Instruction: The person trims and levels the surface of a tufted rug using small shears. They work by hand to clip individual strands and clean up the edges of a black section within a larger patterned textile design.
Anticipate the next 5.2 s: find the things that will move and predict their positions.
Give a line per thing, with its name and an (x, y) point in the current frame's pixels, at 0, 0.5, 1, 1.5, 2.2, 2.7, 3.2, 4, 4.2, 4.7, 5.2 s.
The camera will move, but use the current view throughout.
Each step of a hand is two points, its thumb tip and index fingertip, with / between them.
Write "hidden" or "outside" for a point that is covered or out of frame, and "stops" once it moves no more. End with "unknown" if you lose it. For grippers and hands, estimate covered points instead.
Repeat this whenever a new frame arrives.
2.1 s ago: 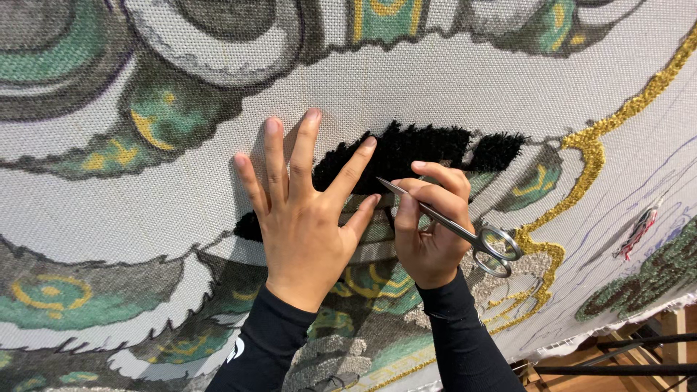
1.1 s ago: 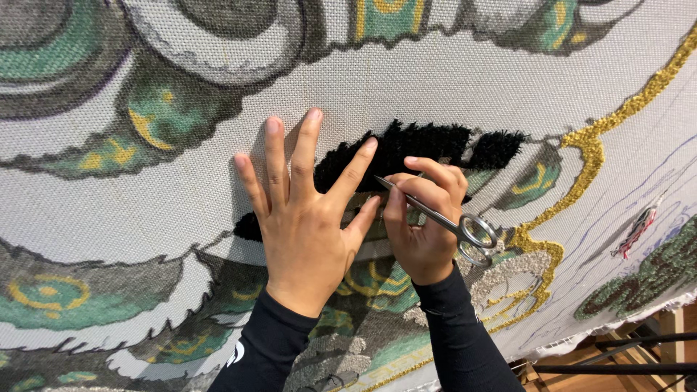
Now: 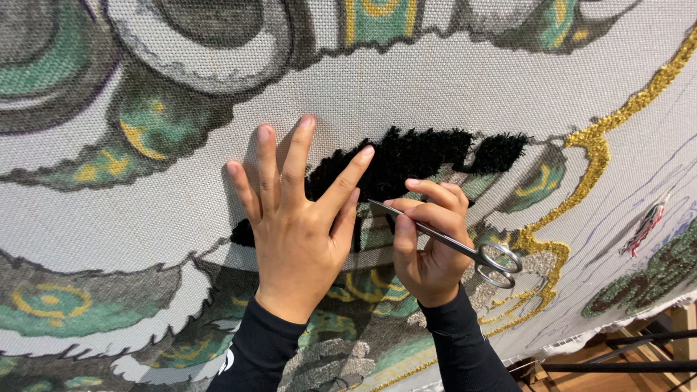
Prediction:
small steel scissors: (448, 240) (444, 242) (429, 235) (435, 236) (437, 237) (436, 237) (421, 229) (427, 227) (443, 236) (439, 233) (431, 228)
left hand: (354, 192)/(370, 153) (352, 196)/(371, 159) (349, 198)/(370, 158) (348, 201)/(371, 159) (346, 201)/(369, 159) (347, 201)/(370, 158) (349, 201)/(370, 157) (357, 205)/(366, 155) (356, 206)/(365, 155) (357, 207)/(367, 157) (356, 207)/(340, 144)
right hand: (405, 211)/(412, 208) (400, 208)/(408, 206) (389, 206)/(396, 203) (391, 203)/(399, 202) (395, 207)/(404, 205) (394, 206)/(401, 204) (383, 201)/(387, 198) (387, 199)/(391, 197) (398, 204)/(407, 203) (394, 203)/(400, 202) (390, 202)/(396, 200)

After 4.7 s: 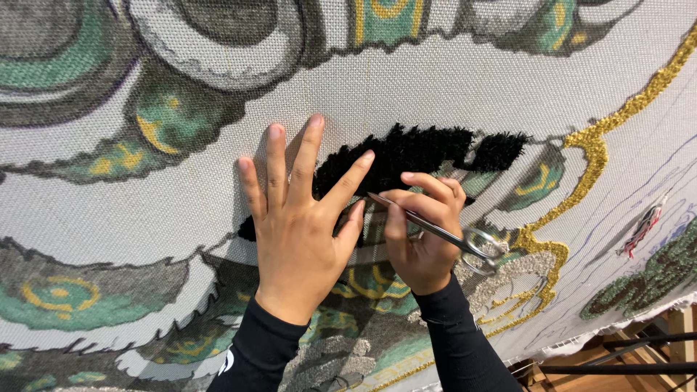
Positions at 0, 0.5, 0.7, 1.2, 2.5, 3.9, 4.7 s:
small steel scissors: (440, 231) (432, 225) (457, 236) (447, 229) (427, 217) (447, 228) (506, 202)
left hand: (361, 206)/(371, 157) (360, 205)/(346, 144) (363, 207)/(340, 140) (366, 209)/(343, 140) (366, 215)/(350, 149) (357, 213)/(329, 148) (384, 242)/(360, 183)
right hand: (396, 202)/(402, 201) (393, 201)/(398, 198) (411, 205)/(419, 205) (400, 199)/(409, 199) (387, 184)/(392, 184) (403, 195)/(410, 192) (462, 185)/(465, 178)

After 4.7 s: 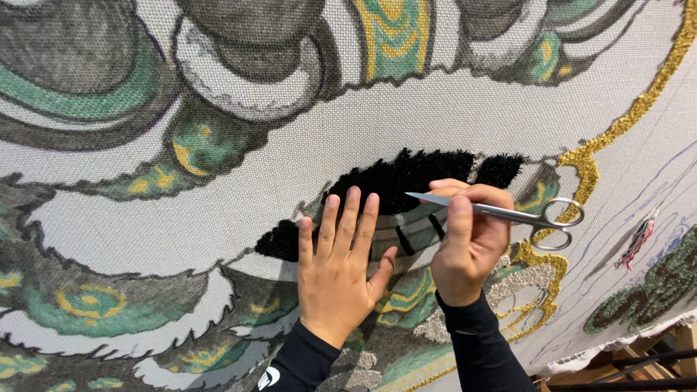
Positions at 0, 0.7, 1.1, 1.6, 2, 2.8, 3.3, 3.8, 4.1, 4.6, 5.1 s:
small steel scissors: (497, 211) (498, 218) (439, 231) (426, 224) (429, 230) (435, 230) (427, 223) (416, 220) (424, 219) (502, 216) (501, 215)
left hand: (389, 250)/(368, 196) (381, 255)/(342, 200) (383, 254)/(346, 198) (383, 254)/(347, 197) (379, 251)/(350, 196) (374, 253)/(342, 194) (372, 252)/(337, 191) (374, 255)/(340, 191) (368, 257)/(349, 191) (379, 246)/(363, 190) (399, 247)/(389, 186)
right hand: (458, 197)/(460, 191) (457, 205)/(458, 194) (395, 209)/(396, 200) (381, 202)/(381, 193) (386, 203)/(388, 198) (389, 201)/(389, 198) (384, 199)/(385, 194) (376, 195)/(376, 190) (381, 198)/(383, 194) (476, 205)/(474, 195) (471, 212)/(472, 198)

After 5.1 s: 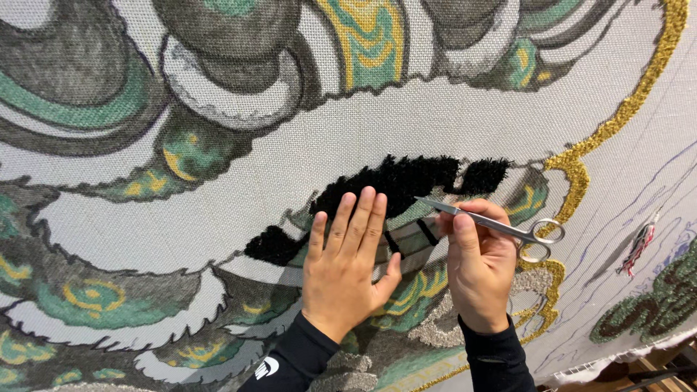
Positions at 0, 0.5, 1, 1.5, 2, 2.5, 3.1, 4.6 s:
small steel scissors: (492, 223) (498, 217) (509, 224) (482, 210) (478, 207) (476, 216) (466, 222) (441, 242)
left hand: (394, 254)/(380, 195) (410, 276)/(397, 223) (377, 268)/(327, 223) (390, 261)/(355, 213) (397, 253)/(392, 209) (399, 257)/(389, 219) (386, 226)/(376, 201) (380, 226)/(377, 188)
right hand: (463, 221)/(464, 207) (485, 218)/(481, 204) (494, 223)/(495, 215) (466, 216)/(465, 204) (458, 209)/(452, 199) (443, 212)/(444, 203) (434, 220)/(435, 210) (406, 230)/(409, 225)

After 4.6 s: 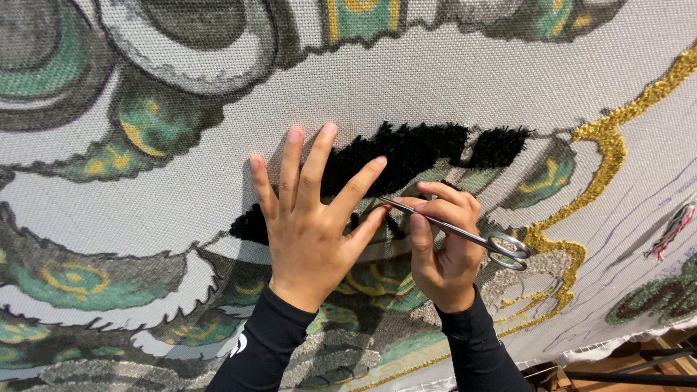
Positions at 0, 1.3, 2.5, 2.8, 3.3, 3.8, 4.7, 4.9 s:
small steel scissors: (457, 230) (449, 242) (448, 244) (436, 235) (450, 241) (446, 239) stops

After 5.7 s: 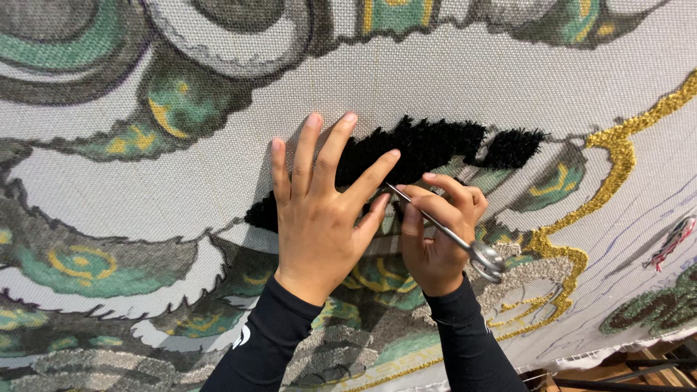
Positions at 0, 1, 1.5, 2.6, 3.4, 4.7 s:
small steel scissors: (448, 232) (476, 233) (448, 220) (459, 224) stops
right hand: (412, 200)/(419, 200) (432, 201)/(440, 200) (410, 190)/(415, 185) (417, 194)/(416, 189) (420, 199)/(423, 195) (422, 198)/(425, 195)

